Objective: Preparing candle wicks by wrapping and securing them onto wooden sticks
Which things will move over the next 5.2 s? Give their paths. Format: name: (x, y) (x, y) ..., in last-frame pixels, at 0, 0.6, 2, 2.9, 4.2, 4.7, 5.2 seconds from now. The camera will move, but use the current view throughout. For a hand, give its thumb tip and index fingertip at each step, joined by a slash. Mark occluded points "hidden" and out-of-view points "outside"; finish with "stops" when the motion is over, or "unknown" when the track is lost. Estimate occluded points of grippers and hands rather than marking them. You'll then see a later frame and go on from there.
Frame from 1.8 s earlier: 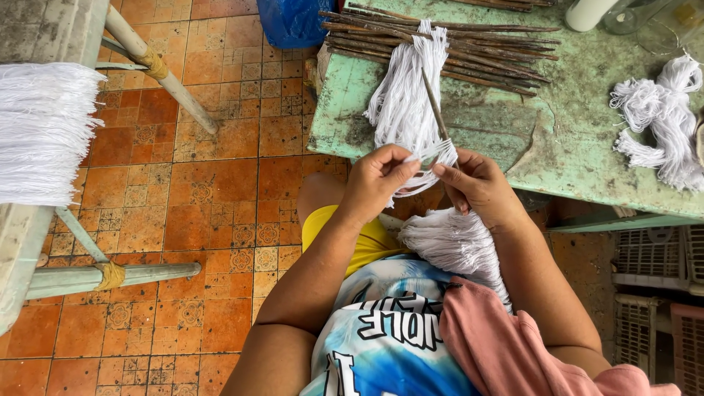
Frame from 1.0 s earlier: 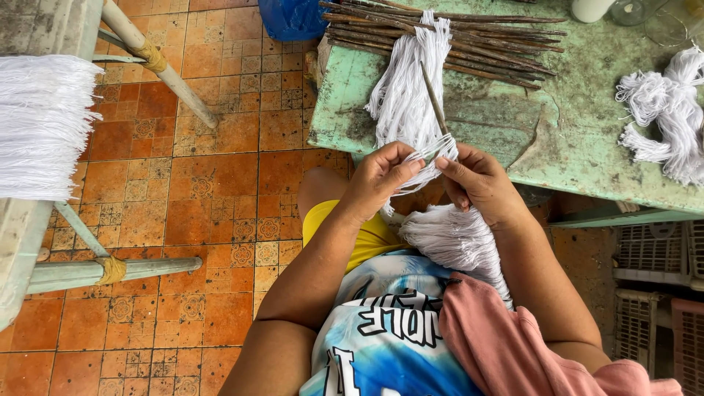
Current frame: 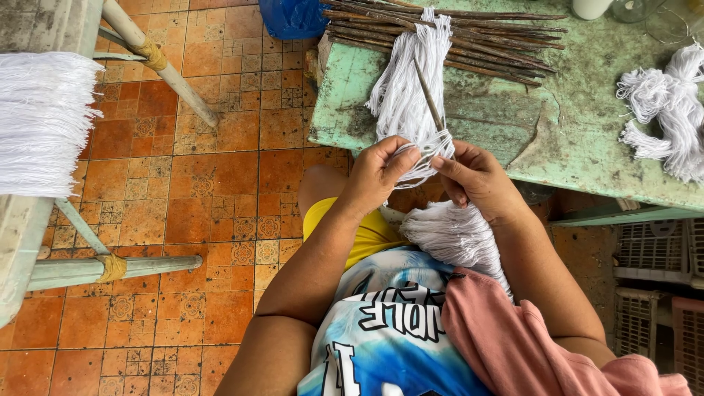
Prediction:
left hand: (417, 153)/(417, 160) (419, 156)/(417, 164) (412, 154)/(409, 156) (419, 157)/(415, 163) (422, 159)/(417, 167) (417, 165)/(413, 172) (419, 172)/(409, 166)

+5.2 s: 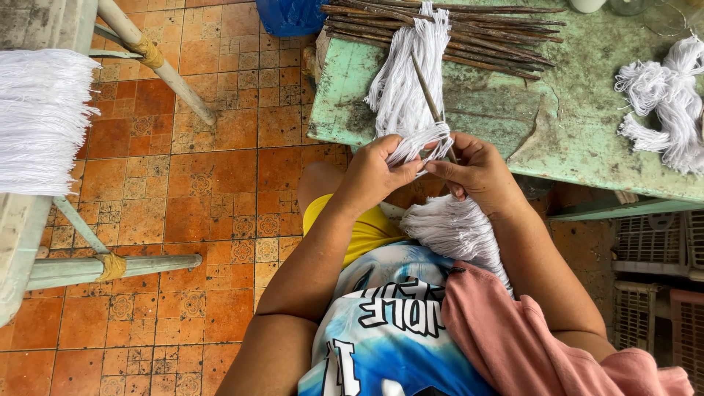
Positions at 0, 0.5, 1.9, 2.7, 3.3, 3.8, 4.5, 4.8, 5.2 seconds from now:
wooden stick loaded with white wicks: (460, 189) (460, 190) (456, 191) (461, 187) (466, 181) (468, 186) (496, 138) (491, 134) (489, 124)
small bunch of white wicks: (418, 143) (417, 141) (409, 138) (419, 144) (429, 141) (423, 135) (435, 117) (475, 106) (474, 108)
left hand: (419, 166)/(409, 161) (411, 160)/(409, 163) (405, 142)/(405, 148) (421, 159)/(421, 156) (432, 159)/(427, 163) (430, 147)/(433, 154) (317, 115)/(317, 118) outside outside
right hand: (428, 167)/(431, 150) (429, 168)/(433, 152) (440, 155)/(434, 138) (456, 143)/(441, 128) (466, 136)/(447, 124) (469, 133)/(453, 125) (496, 113)/(479, 81) (487, 107)/(468, 86) (483, 106)/(469, 92)

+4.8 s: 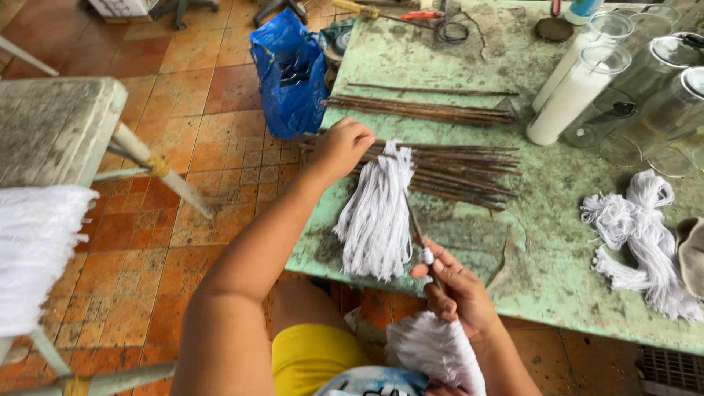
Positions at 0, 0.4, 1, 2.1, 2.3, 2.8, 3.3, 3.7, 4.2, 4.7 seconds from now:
wooden stick loaded with white wicks: (443, 295) (447, 273) (445, 290) (425, 359) (425, 358) (419, 364) (423, 362) (508, 355) (477, 349) (464, 338)
thin wooden stick: (432, 89) (431, 91) (322, 77) (226, 228) (226, 222) (248, 243) (365, 197) (368, 202) (406, 156) (404, 170)
small bunch of white wicks: (426, 264) (434, 251) (426, 272) (376, 341) (373, 344) (368, 345) (346, 243) (277, 246) (380, 186) (376, 203)
left hand: (369, 139)/(372, 141) (399, 96)/(410, 86) (301, 71)/(300, 77) (183, 160)/(158, 191) (185, 156)/(157, 190) (240, 189)/(215, 210) (317, 232)/(325, 218) (264, 224)/(278, 198) (374, 148)/(382, 141) (393, 278)/(401, 266)
right hand: (436, 268)/(420, 242) (440, 255)/(428, 236) (439, 260)/(425, 233) (421, 322)/(377, 302) (421, 322)/(377, 301) (428, 314)/(374, 306) (458, 313)/(400, 277) (555, 332)/(487, 293) (473, 325)/(459, 288) (444, 307)/(454, 304)

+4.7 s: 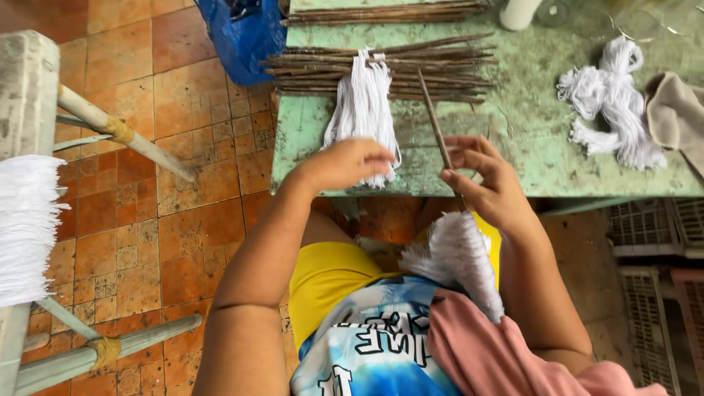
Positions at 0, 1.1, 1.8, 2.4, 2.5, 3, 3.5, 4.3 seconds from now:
wooden stick loaded with white wicks: (461, 200) (452, 204) (532, 179) (423, 221) (421, 226) (431, 226) (435, 222) (430, 227)
thin wooden stick: (383, 51) (381, 56) (369, 109) (385, 195) (382, 200) (396, 191) (401, 181) (398, 184)
small bunch of white wicks: (360, 93) (361, 96) (341, 117) (358, 195) (354, 200) (377, 224) (377, 213) (385, 215)
left hand: (387, 166)/(393, 155) (336, 64)/(339, 64) (302, 86)/(314, 83) (331, 167)/(338, 146) (339, 184)/(347, 160) (386, 212)/(393, 213) (375, 197)/(382, 194) (388, 202)/(391, 200)
right hand: (440, 177)/(448, 174) (443, 175)/(436, 142) (529, 135)/(514, 129) (392, 204)/(389, 187) (390, 208)/(387, 191) (402, 197)/(405, 189) (408, 194)/(413, 184) (401, 197)/(406, 193)

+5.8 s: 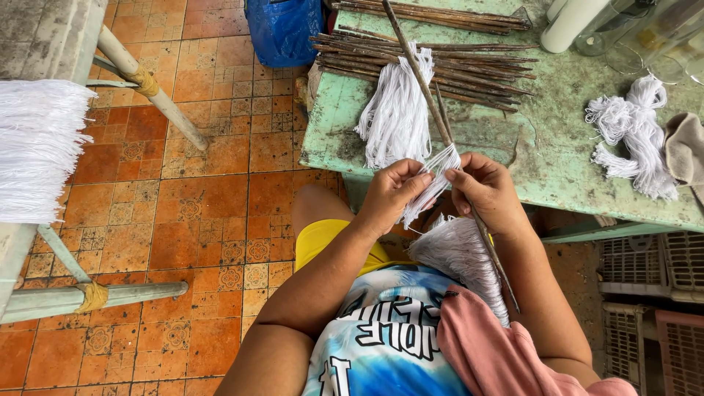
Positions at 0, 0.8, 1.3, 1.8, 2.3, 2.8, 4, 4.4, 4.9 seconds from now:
small bunch of white wicks: (433, 181) (431, 181) (429, 181) (430, 177) (429, 175) (429, 175) (425, 168) stops

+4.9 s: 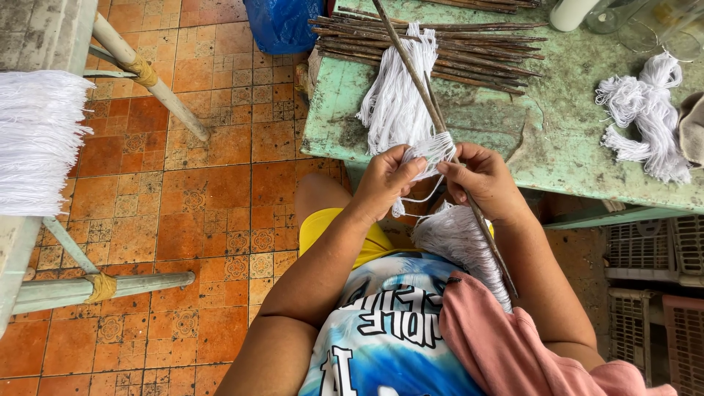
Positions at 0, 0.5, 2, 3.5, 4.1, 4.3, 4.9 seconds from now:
wooden stick loaded with white wicks: (466, 195) (465, 194) (466, 194) (468, 188) (473, 188) (441, 198) (477, 193)
thin wooden stick: (448, 140) (447, 139) (447, 139) (432, 162) (445, 174) (413, 192) (459, 206)
small bunch of white wicks: (426, 156) (425, 156) (425, 154) (415, 167) (398, 174) (401, 181) (410, 193)
left hand: (422, 161)/(419, 168) (421, 158)/(419, 166) (425, 160)/(418, 170) (435, 188)/(427, 191) (298, 197)/(294, 186) (340, 163)/(344, 137) (388, 155)/(397, 147)
right hand: (440, 163)/(448, 165) (440, 163)/(447, 166) (442, 157)/(449, 168) (437, 197)/(438, 153) (442, 197)/(441, 159) (416, 213)/(406, 174) (444, 204)/(441, 186)

